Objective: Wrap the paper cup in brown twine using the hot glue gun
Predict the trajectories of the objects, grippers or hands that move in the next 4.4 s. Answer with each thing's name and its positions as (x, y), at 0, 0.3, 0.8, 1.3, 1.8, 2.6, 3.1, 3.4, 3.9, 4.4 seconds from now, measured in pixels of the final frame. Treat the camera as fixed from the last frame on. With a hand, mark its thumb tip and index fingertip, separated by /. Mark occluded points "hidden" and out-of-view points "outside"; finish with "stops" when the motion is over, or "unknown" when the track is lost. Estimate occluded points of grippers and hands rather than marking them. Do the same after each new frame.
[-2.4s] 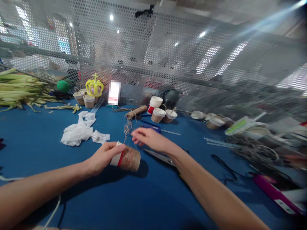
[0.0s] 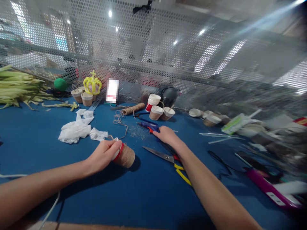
blue hot glue gun: (153, 127) (153, 125) (159, 145) (154, 156) (153, 155) (152, 158) (153, 157) (153, 154) stops
left hand: (123, 140)/(125, 155) (123, 141)/(123, 156) (122, 139)/(121, 153) (121, 139)/(114, 153) (121, 138)/(115, 153) (120, 140)/(115, 154) (119, 141)/(112, 155) (118, 142)/(110, 155) stops
right hand: (153, 127)/(153, 126) (153, 129)/(153, 127) (149, 153)/(148, 155) (147, 161)/(148, 167) (147, 163)/(143, 162) (146, 159)/(143, 163) (146, 163)/(143, 164) (148, 164)/(145, 163) (145, 158)/(161, 173) (147, 156)/(150, 166)

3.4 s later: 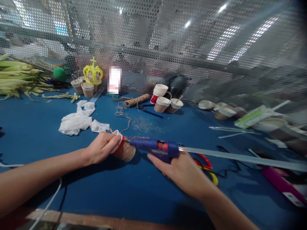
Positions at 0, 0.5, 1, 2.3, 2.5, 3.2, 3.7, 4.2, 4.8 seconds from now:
blue hot glue gun: (158, 148) (158, 145) (158, 145) (155, 153) (157, 149) (159, 146) (155, 154) (157, 142) (166, 119)
left hand: (120, 136)/(111, 148) (120, 138)/(111, 151) (120, 137)/(111, 151) (121, 132)/(122, 148) (120, 135)/(112, 148) (120, 138)/(111, 151) (122, 134)/(122, 149) (120, 139)/(111, 151) (119, 137)/(113, 151)
right hand: (152, 159)/(148, 157) (149, 153)/(166, 169) (150, 151)/(154, 161) (148, 156)/(146, 159) (154, 158)/(147, 157) (150, 153)/(153, 163) (149, 159)/(146, 159) (147, 149)/(164, 165) (160, 122)/(162, 129)

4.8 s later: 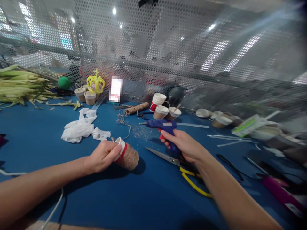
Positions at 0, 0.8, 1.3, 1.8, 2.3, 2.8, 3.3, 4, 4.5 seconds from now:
twine-wrapped paper cup with red band: (127, 155) (128, 160) (128, 161) (129, 164) (129, 165) (130, 165) (130, 167) (130, 158) (133, 151)
blue hot glue gun: (165, 128) (157, 133) stops
brown twine strand: (130, 131) (130, 131) (121, 131) (133, 133) (131, 135) (134, 134) (130, 136) (120, 131) (120, 131)
left hand: (121, 145)/(114, 159) (123, 151)/(115, 162) (124, 145)/(116, 160) (125, 147)/(117, 163) (123, 148)/(111, 164) (123, 149)/(111, 163) (122, 153)/(110, 166) (119, 144)/(111, 160) (125, 157)/(126, 155)
right hand: (159, 131)/(161, 137) (135, 128)/(136, 135) (122, 136)/(123, 139) (130, 139)/(136, 143) (129, 141)/(135, 146) (131, 141)/(137, 146) (128, 144)/(133, 149) (137, 135)/(131, 143) (140, 143)/(132, 145)

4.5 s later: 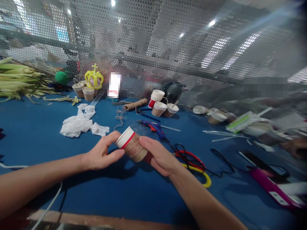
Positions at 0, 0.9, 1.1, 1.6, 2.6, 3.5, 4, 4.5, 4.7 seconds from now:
twine-wrapped paper cup with red band: (132, 144) (130, 147) (130, 147) (130, 148) (127, 149) (124, 151) (125, 151) (123, 148) (122, 147)
blue hot glue gun: (156, 128) (156, 128) (156, 128) (156, 128) (156, 128) (156, 128) (154, 126) (169, 135) (159, 146)
left hand: (124, 150)/(125, 148) (125, 151)/(125, 154) (126, 152)/(127, 154) (125, 152)/(127, 155) (126, 137)/(124, 145) (126, 139)/(124, 146) (126, 141)/(117, 148) (122, 135)/(115, 142) (122, 133)/(115, 139)
right hand: (138, 137)/(131, 139) (136, 140)/(131, 142) (136, 140)/(132, 141) (135, 142)/(131, 140) (127, 159)/(128, 139) (136, 145)/(137, 134) (153, 127)/(153, 128) (156, 142)/(154, 144) (149, 153)/(157, 165)

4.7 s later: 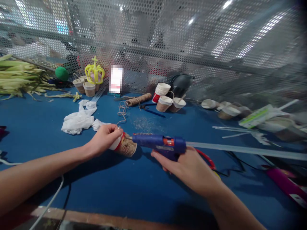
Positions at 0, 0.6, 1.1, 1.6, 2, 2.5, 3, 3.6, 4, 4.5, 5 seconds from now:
blue hot glue gun: (164, 144) (154, 154) (155, 155) (156, 155) (156, 155) (158, 151) (160, 151) (161, 150) (161, 149) (160, 152) (160, 154)
left hand: (124, 130)/(116, 136) (126, 130)/(117, 136) (125, 131)/(116, 137) (125, 131)/(117, 137) (125, 131)/(116, 137) (126, 133)/(116, 140) (126, 135)/(117, 142) (125, 135)/(116, 143) (125, 137)/(116, 145) (125, 136)/(116, 143) (126, 135)/(117, 142)
right hand: (153, 151)/(162, 164) (150, 156)/(149, 158) (151, 158)/(150, 159) (151, 157)/(156, 163) (152, 158)/(155, 164) (155, 154)/(155, 160) (157, 151)/(153, 154) unknown

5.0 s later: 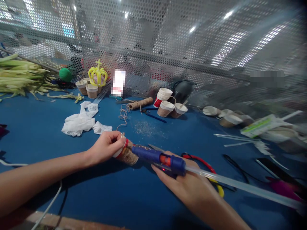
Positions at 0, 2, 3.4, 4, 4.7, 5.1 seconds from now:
blue hot glue gun: (161, 161) (162, 161) (163, 154) (162, 160) (156, 165) (162, 155)
right hand: (157, 162)/(154, 164) (156, 162)/(155, 167) (156, 158)/(156, 163) (157, 161)/(152, 164) (152, 168)/(153, 172) (156, 158)/(154, 163)

